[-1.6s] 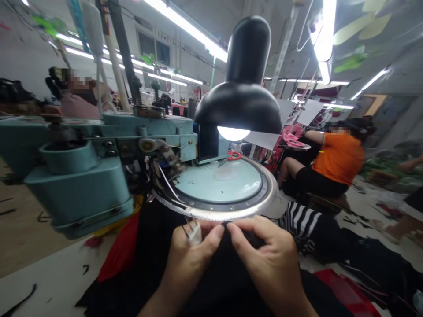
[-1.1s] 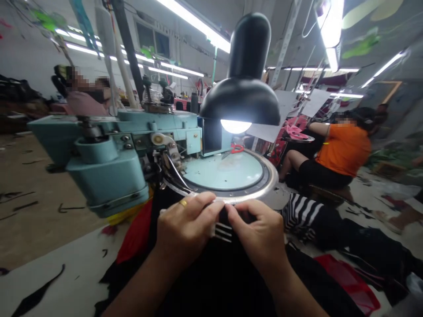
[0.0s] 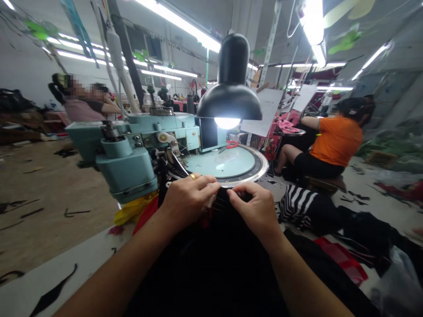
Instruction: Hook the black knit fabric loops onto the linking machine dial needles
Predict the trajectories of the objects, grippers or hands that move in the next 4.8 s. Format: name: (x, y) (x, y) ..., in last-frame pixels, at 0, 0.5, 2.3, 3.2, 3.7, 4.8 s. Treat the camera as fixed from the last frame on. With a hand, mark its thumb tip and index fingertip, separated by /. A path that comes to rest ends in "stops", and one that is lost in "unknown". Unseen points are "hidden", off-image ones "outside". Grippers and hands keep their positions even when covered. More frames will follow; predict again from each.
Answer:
white three-pronged transfer tool: (210, 202) (177, 175) (214, 179) (224, 178) (201, 177) (239, 198)
black knit fabric panel: (215, 260) (214, 260) (222, 244) (224, 243) hidden (263, 223)
left hand: (216, 191)/(220, 188) (213, 185)/(213, 189) (220, 182)/(218, 188) (224, 179)/(218, 187) (227, 175)/(216, 179) (252, 184)/(248, 196)
right hand: (231, 191)/(232, 195) (244, 190)/(244, 191) (242, 191)/(240, 196) (243, 187)/(241, 190) unknown

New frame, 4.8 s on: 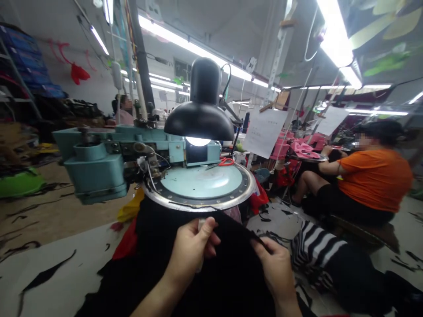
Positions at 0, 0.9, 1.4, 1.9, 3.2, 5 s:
white three-pronged transfer tool: (200, 227) (206, 245) (227, 183) (231, 185) (244, 174) hidden
black knit fabric panel: (221, 269) (238, 245) (226, 244) (235, 239) (246, 222) (199, 265)
left hand: (217, 214)/(217, 226) (241, 238)/(227, 241) (233, 196)/(225, 197) (246, 197)/(229, 192) (251, 180)/(244, 179) unknown
right hand: (253, 230)/(251, 236) (264, 217)/(257, 216) (258, 206)/(258, 204) (252, 197)/(252, 195) (256, 181)/(254, 180) outside

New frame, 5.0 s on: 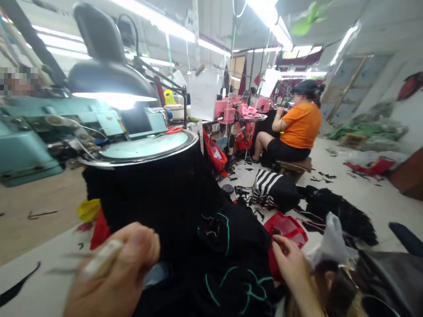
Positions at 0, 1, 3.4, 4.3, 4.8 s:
white three-pronged transfer tool: hidden (159, 249) hidden (79, 231) (116, 219)
black knit fabric panel: hidden hidden (122, 283) (123, 237) (124, 234)
right hand: (272, 239)/(271, 237) (242, 203)/(240, 201) (171, 226)/(164, 222) (159, 231)/(147, 232) (151, 220)/(143, 214)

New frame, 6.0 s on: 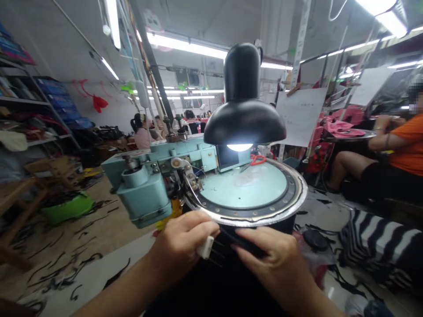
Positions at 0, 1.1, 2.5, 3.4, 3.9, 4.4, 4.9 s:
white three-pronged transfer tool: (206, 247) (207, 247) (211, 240) (216, 238) (217, 238) (218, 238) (222, 236)
black knit fabric panel: (221, 282) (226, 272) (219, 298) (226, 309) (227, 301) (237, 303) (241, 301)
right hand: (241, 240)/(234, 237) (246, 237)/(242, 234) (253, 239)/(248, 234) (255, 253)/(248, 240) (249, 241)/(245, 235) (255, 234)/(252, 234) (251, 232)/(250, 235)

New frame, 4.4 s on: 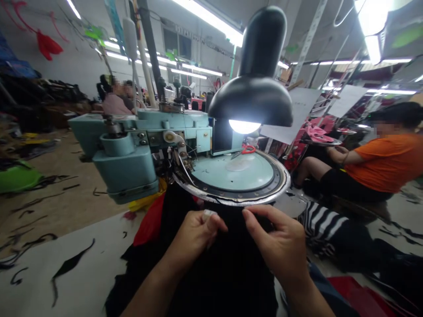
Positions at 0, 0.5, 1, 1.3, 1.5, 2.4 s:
black knit fabric panel: (225, 269) (230, 266) (224, 268) (220, 280) (219, 283) (226, 277)
left hand: (220, 208)/(223, 227) (227, 208)/(224, 228) (213, 208)/(212, 221) (213, 210)/(215, 222) (217, 214)/(217, 224) (219, 208)/(220, 224)
right hand: (246, 211)/(244, 211) (243, 209)/(241, 212) (239, 216)/(232, 217) (230, 215)/(231, 224) (231, 216)/(233, 228) (244, 212)/(241, 216)

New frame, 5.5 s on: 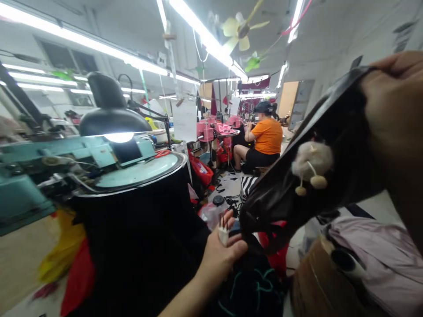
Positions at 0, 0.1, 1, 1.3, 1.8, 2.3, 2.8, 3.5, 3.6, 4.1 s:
white three-pronged transfer tool: (223, 235) (220, 231) (212, 286) (222, 297) (242, 312) (242, 312) (233, 299) (220, 254) (205, 239) (211, 220)
dark brown leather handbag: (317, 172) (291, 178) outside outside outside (220, 300) (222, 293) (239, 300) (235, 301) (231, 284)
left hand: (252, 238)/(239, 216) (250, 235)/(238, 217) (214, 292)/(214, 292) (219, 296)/(221, 297) (230, 307)/(235, 310) (232, 311)/(235, 310) (223, 301)/(227, 298) (227, 255)/(226, 253) (213, 244)/(211, 241) (211, 222)/(209, 226)
right hand: (354, 72)/(349, 70) (341, 97)/(334, 92) (221, 315)/(220, 314) (209, 283)/(210, 277) (223, 298)/(222, 293) (207, 274)/(208, 267) (205, 253)/(205, 248) (231, 242)/(223, 229) (232, 247)/(223, 229) (247, 226)/(244, 226)

